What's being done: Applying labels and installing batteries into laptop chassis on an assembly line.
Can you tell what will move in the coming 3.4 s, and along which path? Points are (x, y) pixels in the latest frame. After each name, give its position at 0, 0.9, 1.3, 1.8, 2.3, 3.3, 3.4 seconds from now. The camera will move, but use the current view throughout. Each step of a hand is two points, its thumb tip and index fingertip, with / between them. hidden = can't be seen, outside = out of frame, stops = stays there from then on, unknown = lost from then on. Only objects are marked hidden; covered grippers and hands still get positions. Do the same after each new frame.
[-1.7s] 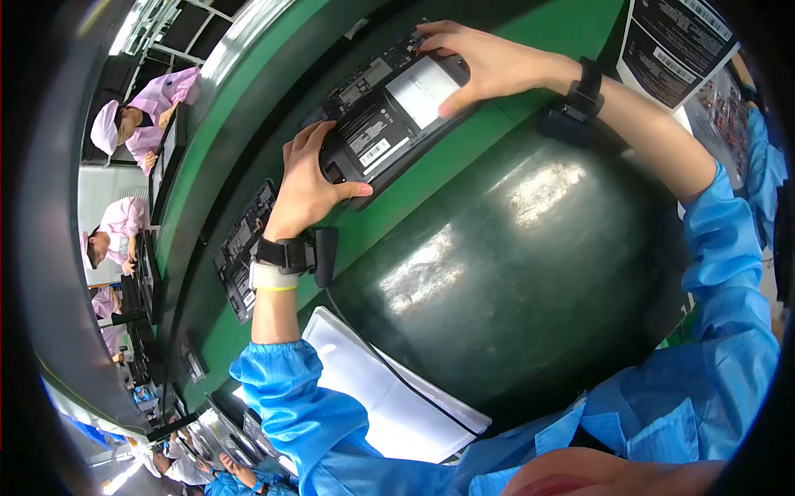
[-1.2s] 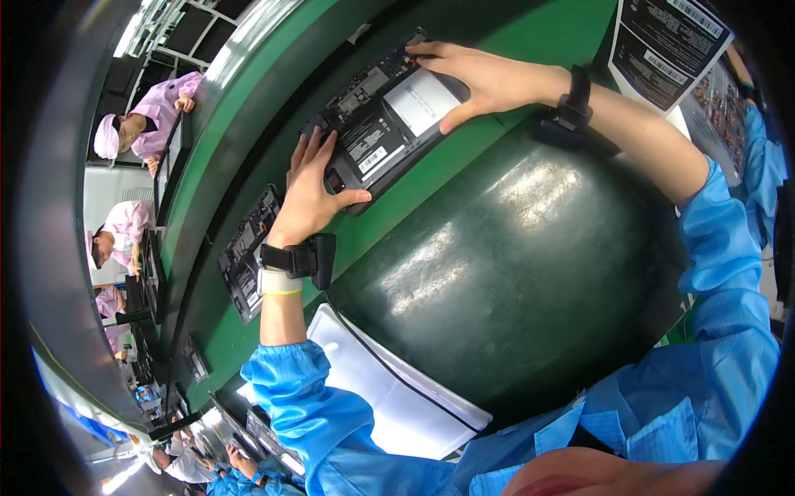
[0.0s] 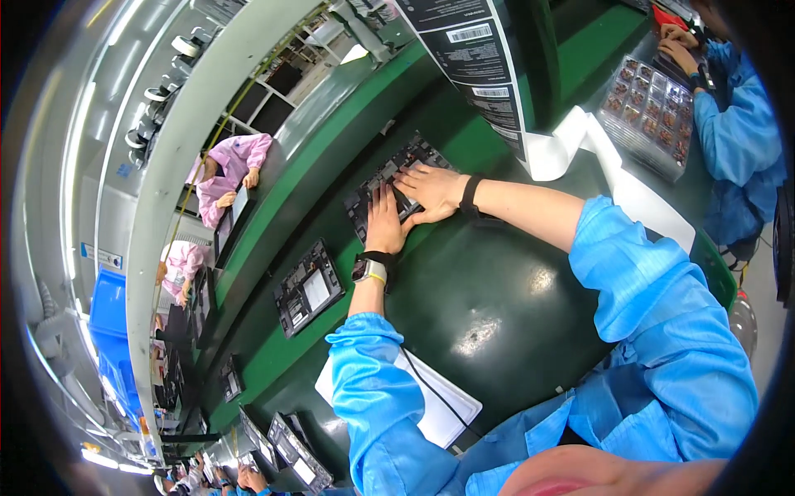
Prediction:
empty white plastic tray: (410, 391) (410, 391) (410, 391) (397, 382) (390, 380) outside outside
left hand: (418, 216)/(386, 182) (412, 217)/(367, 200) (346, 370)/(317, 357) (374, 431)/(354, 420) (358, 426)/(348, 418) outside outside
right hand: (409, 220)/(399, 177) (424, 198)/(405, 165) (442, 181)/(429, 148) (406, 218)/(390, 185) (422, 303)/(402, 288) (402, 302)/(397, 298) (405, 302)/(399, 297)

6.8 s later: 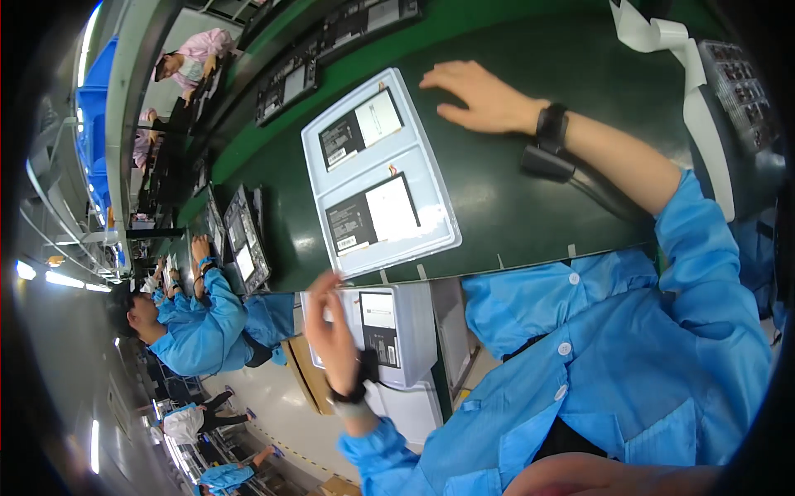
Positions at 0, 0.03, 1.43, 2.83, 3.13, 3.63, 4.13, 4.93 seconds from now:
black battery with white label: (360, 128) (360, 128) (498, 73) (521, 77) (452, 51) (449, 41) (412, 35) (355, 48)
brown adhesive backing paper: hidden hidden hidden hidden (541, 42) (515, 41) (483, 42) (608, 40)
left hand: (333, 291)/(336, 277) (322, 273)/(324, 262) (516, 74)/(490, 50) (551, 83)/(510, 32) (451, 4)/(442, 0) (461, 9)/outside (371, 0)/outside (306, 20)/outside
right hand: (444, 109)/(426, 85) (441, 117)/(424, 91) (559, 60)/(551, 52) (549, 84)/(543, 75) (560, 58)/(551, 52) (499, 64)/(500, 56) (519, 48)/(512, 39) (642, 59)/(643, 55)

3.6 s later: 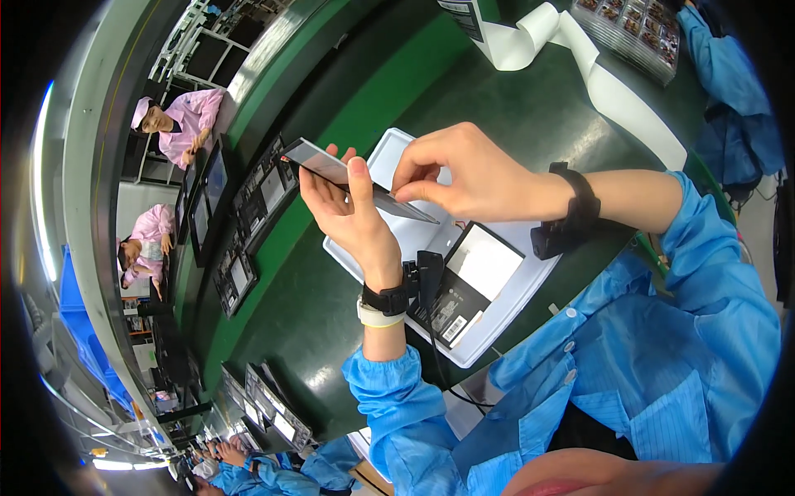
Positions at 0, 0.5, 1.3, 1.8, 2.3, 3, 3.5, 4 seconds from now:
black battery with white label: (356, 184) (323, 193) (280, 226) (271, 221) (309, 213) (361, 186) (342, 201) (324, 205)
brown adhesive backing paper: (412, 154) (385, 178) (493, 121) (687, 215) hidden hidden hidden hidden
left hand: (348, 160)/(315, 152) (269, 195)/(305, 158) (227, 234)/(278, 162) (230, 217)/(272, 158) (266, 210)/(293, 151) (406, 199)/(326, 141) (394, 206)/(306, 161) (393, 201)/(302, 162)
right hand: (408, 196)/(405, 186) (419, 165)/(408, 158) (535, 118)/(534, 105) (697, 212)/(703, 211) (637, 211)/(642, 208) outside outside outside

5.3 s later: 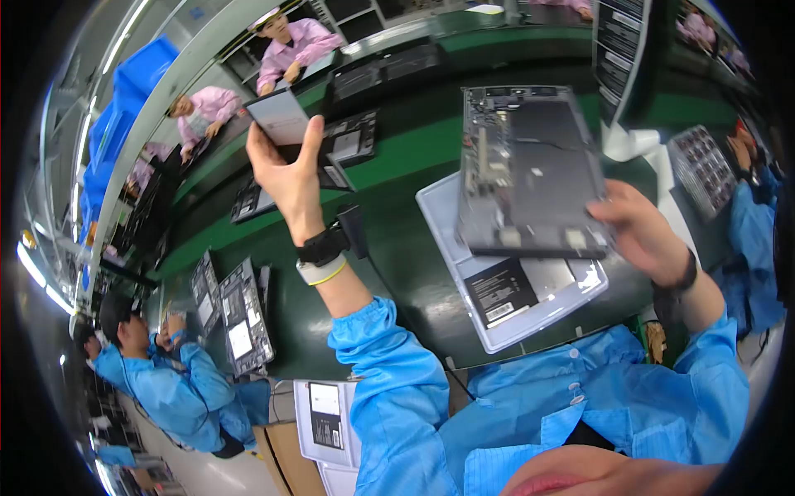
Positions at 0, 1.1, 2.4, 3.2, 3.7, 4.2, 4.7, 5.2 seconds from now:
black battery with white label: (292, 134) (501, 89) (493, 80) (469, 102) (461, 104) (460, 105) (455, 107) (443, 108)
open black laptop chassis: (528, 171) (450, 107) (459, 114) (454, 105) stops
left hand: (323, 117)/(272, 109) (468, 147)/(452, 89) (443, 125)/(437, 123) (417, 159)/(391, 139) (411, 141)/(400, 134) (405, 134)/(395, 120) (406, 135)/(397, 122) (402, 140)/(395, 126)
right hand: (597, 206)/(579, 184) (470, 93)/(471, 96) (519, 69)/(518, 66) (478, 95)/(477, 90) (473, 105)/(474, 96) (468, 108)/(470, 100) (466, 111)/(470, 101) (466, 120)/(463, 111)

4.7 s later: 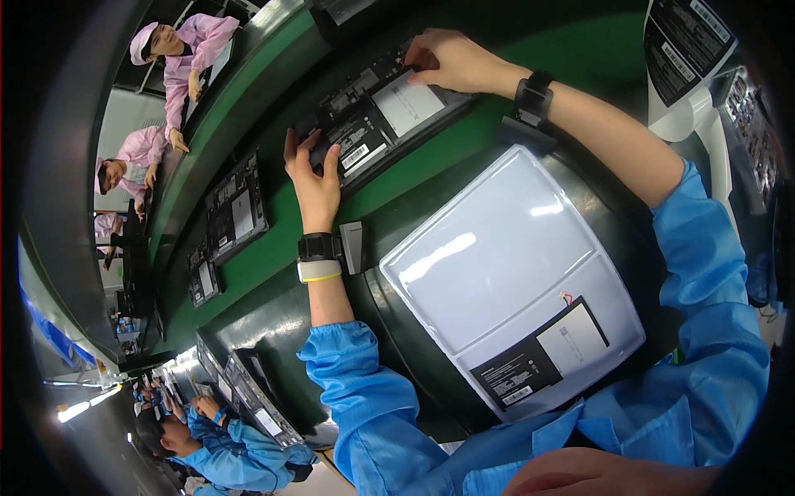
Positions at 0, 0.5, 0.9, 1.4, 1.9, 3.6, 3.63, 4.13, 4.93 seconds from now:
black battery with white label: (385, 124) (364, 138) (371, 130) (371, 130) (371, 130) (364, 122) (365, 122) (370, 128) (360, 157)
open black laptop chassis: (378, 114) (378, 114) (378, 114) (378, 114) (378, 114) (346, 101) (347, 101) (358, 114) (360, 151)
left hand: (336, 145)/(318, 129) (333, 153)/(318, 134) (358, 166)/(327, 141) (375, 158)/(338, 121) (355, 172)/(311, 145) (316, 163)/(286, 151) (316, 164)/(287, 152) (330, 153)/(299, 144) (200, 196)/(176, 204)
right hand: (412, 81)/(413, 61) (416, 98)/(406, 83) (416, 141)/(392, 102) (380, 162)/(356, 119) (401, 145)/(376, 95) (431, 88)/(424, 55) (430, 88)/(423, 56) (437, 89)/(439, 59) (434, 71)/(432, 74)

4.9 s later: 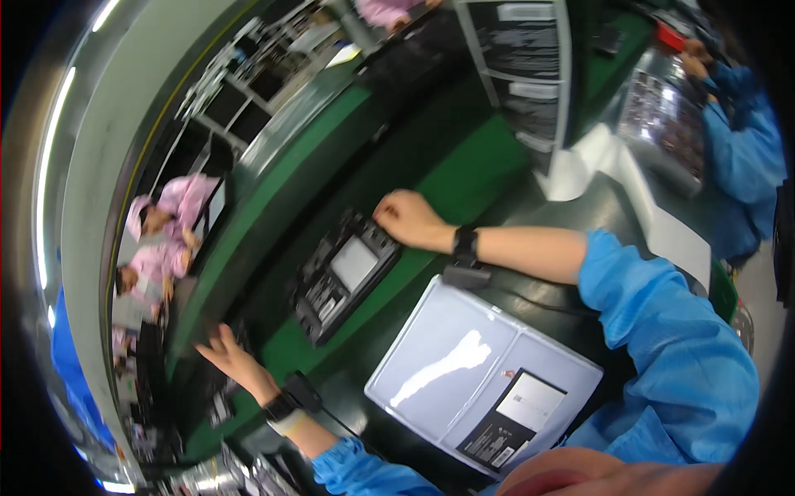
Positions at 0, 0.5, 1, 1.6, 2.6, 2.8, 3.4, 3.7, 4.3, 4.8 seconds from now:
left hand: (221, 325)/(200, 330) (156, 407)/(149, 414) (370, 301)/(385, 299) (376, 301)/(386, 298) (388, 354)/(382, 346) (386, 351)/(383, 343) (417, 298)/(409, 284) (412, 302)/(405, 292) (542, 359)/(533, 335) (523, 332)/(520, 316)
right hand: (379, 213)/(379, 215) (386, 209)/(380, 209) (382, 210)/(379, 212) (439, 290)/(435, 303) (439, 293)/(432, 288) (443, 290)/(435, 285) (452, 239)/(455, 242) (449, 238)/(451, 242) (446, 233)/(447, 236) (501, 231)/(483, 238)

